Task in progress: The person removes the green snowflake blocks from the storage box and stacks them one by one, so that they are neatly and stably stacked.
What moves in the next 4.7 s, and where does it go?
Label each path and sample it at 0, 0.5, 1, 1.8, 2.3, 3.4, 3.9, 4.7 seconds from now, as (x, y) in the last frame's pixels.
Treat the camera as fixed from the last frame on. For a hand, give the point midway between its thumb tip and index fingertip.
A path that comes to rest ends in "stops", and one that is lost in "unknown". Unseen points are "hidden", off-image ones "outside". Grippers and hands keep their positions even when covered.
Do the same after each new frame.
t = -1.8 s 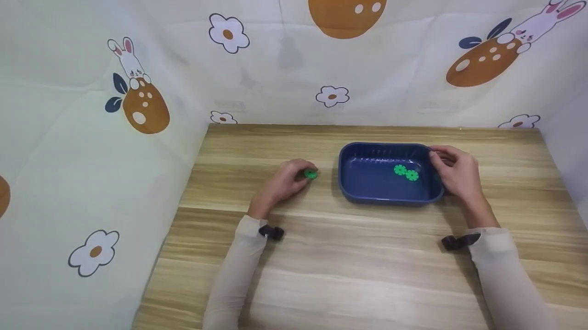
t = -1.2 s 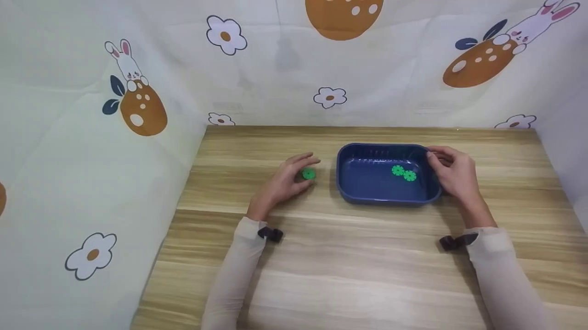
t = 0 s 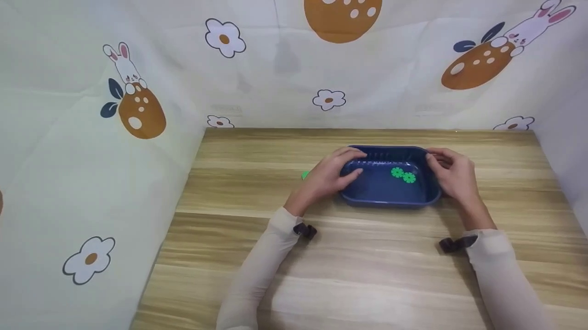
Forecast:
green snowflake block: (397, 172) (397, 172) (397, 172) (395, 177) (395, 177) (380, 162) (356, 156) (333, 157)
left hand: (361, 167) (390, 174) (399, 177) (396, 182) (397, 180) (384, 166) (358, 160) (336, 159)

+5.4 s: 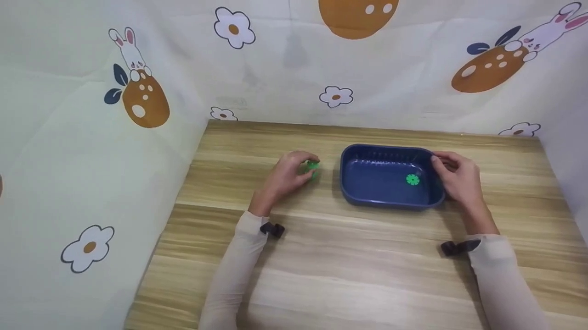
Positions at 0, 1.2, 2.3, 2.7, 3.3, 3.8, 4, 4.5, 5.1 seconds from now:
left hand: (313, 169) (313, 177) (310, 177) (311, 178) (314, 176) (329, 170) (338, 170) (361, 173) (393, 175)

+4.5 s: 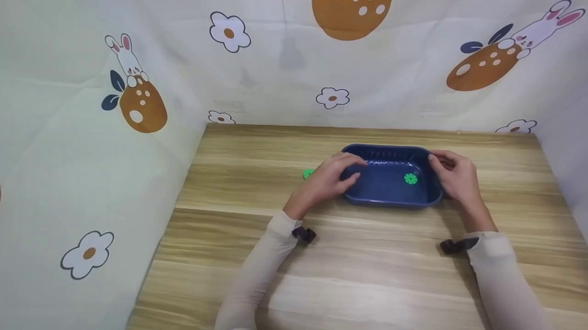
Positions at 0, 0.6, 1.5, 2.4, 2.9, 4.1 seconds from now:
green snowflake block: (411, 179) (411, 179) (411, 180) (410, 183) (410, 182) (394, 168)
left hand: (360, 173) (391, 175) (412, 182) (410, 187) (410, 185) (398, 172)

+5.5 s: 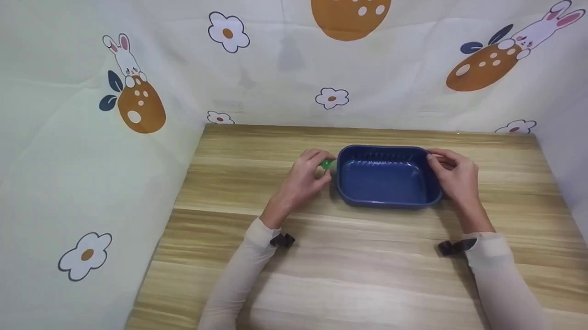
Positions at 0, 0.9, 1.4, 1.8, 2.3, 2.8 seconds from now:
green snowflake block: (326, 164) (308, 172) stops
left hand: (328, 168) (308, 174) stops

